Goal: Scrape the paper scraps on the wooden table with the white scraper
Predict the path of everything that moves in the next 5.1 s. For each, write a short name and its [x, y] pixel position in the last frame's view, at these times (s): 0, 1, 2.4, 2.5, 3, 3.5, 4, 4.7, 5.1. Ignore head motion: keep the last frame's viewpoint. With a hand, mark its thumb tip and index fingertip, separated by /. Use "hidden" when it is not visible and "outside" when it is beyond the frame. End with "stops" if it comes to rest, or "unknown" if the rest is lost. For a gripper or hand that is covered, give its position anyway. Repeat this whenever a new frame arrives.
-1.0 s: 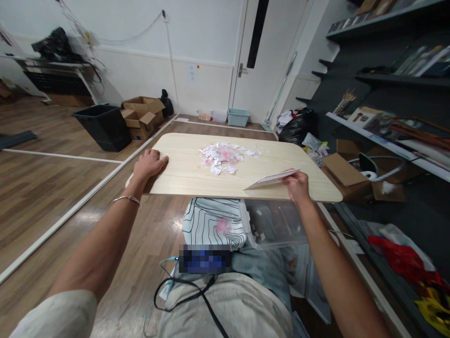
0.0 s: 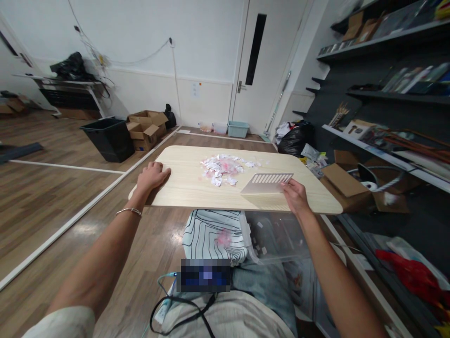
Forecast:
white slotted plastic scraper: [267, 183] [249, 173] [246, 178] [244, 178] [239, 188] [238, 188] [236, 194] [242, 178] [251, 175]
right hand: [276, 183]/[280, 180] [260, 179]/[260, 174] [254, 182]/[258, 178] [253, 184]/[255, 180] [251, 192]/[250, 190] [252, 191]/[251, 192] [250, 196]/[250, 197] [254, 185]/[254, 182] [261, 179]/[266, 175]

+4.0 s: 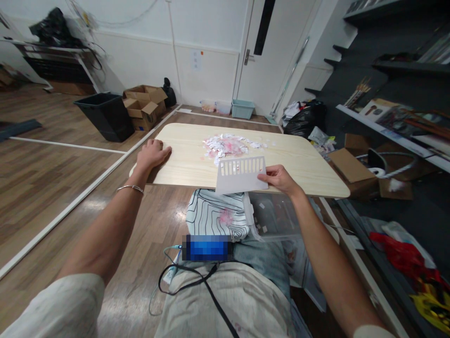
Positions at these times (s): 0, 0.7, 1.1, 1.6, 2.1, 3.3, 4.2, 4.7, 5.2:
white slotted plastic scraper: [241, 175] [248, 159] [257, 156] [263, 159] [266, 161] [255, 159] [253, 178] [279, 184] [283, 173]
right hand: [256, 177]/[254, 178] [260, 166]/[260, 163] [268, 161]/[273, 156] [277, 162]/[278, 159] [280, 160]/[285, 165] [269, 162]/[272, 159] [255, 174]/[258, 177] [278, 177]/[283, 181] [286, 174]/[292, 171]

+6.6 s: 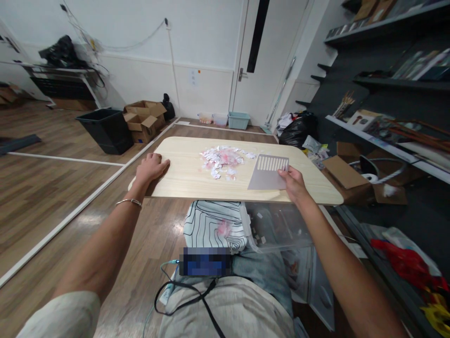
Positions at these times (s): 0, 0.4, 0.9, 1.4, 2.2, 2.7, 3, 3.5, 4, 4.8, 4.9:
white slotted plastic scraper: [269, 173] [249, 165] [252, 167] [251, 169] [256, 169] [261, 171] [274, 173] [279, 170] [279, 164] stops
right hand: [274, 169]/[278, 168] [260, 161]/[267, 165] [264, 159]/[270, 168] [264, 160]/[271, 169] [272, 163]/[273, 168] [273, 161]/[276, 167] [287, 163]/[291, 169] [287, 156]/[285, 166] [294, 153]/[291, 163] [299, 151]/[290, 163] [298, 152]/[291, 164]

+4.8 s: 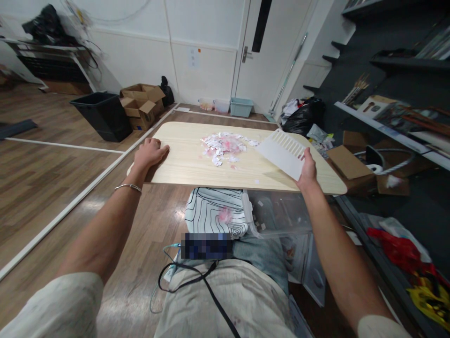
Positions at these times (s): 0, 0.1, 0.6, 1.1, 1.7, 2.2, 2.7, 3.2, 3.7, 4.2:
white slotted plastic scraper: [283, 154] [283, 154] [276, 158] [275, 158] [278, 158] [283, 163] [282, 167] [275, 167] [274, 167] [272, 169]
right hand: [306, 138]/[296, 151] [305, 138]/[296, 152] [299, 140]/[298, 156] [299, 140]/[297, 158] [304, 145]/[300, 162] [291, 159]/[292, 159] [303, 170]/[291, 169] [277, 164]/[281, 167] [279, 163]/[283, 167] [275, 169]/[275, 170]

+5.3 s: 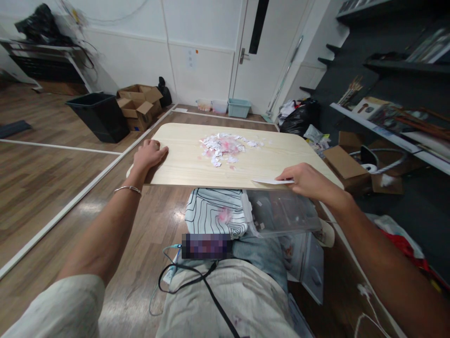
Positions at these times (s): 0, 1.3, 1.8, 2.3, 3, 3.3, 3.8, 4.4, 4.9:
white slotted plastic scraper: [273, 182] [282, 186] [302, 162] [289, 162] [281, 152] [261, 166] [243, 171] [222, 167] [221, 168]
right hand: [290, 182]/[273, 184] [290, 192]/[280, 184] [298, 161]/[292, 158] [296, 163]/[286, 161] [280, 158]/[279, 160] [270, 166]/[260, 167] [253, 168]/[252, 179] [231, 163]/[229, 170] [223, 169]/[229, 173]

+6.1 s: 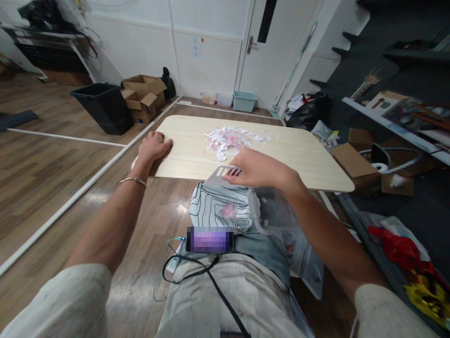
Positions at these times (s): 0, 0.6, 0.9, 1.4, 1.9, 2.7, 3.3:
white slotted plastic scraper: [224, 180] [265, 153] [268, 155] [261, 155] [251, 158] [255, 160] [267, 160]
right hand: [227, 177]/[239, 182] [265, 152]/[270, 155] [271, 154]/[268, 146] [265, 149]/[260, 144] [262, 153]/[256, 149] [270, 154]/[264, 155] [267, 151]/[266, 154]

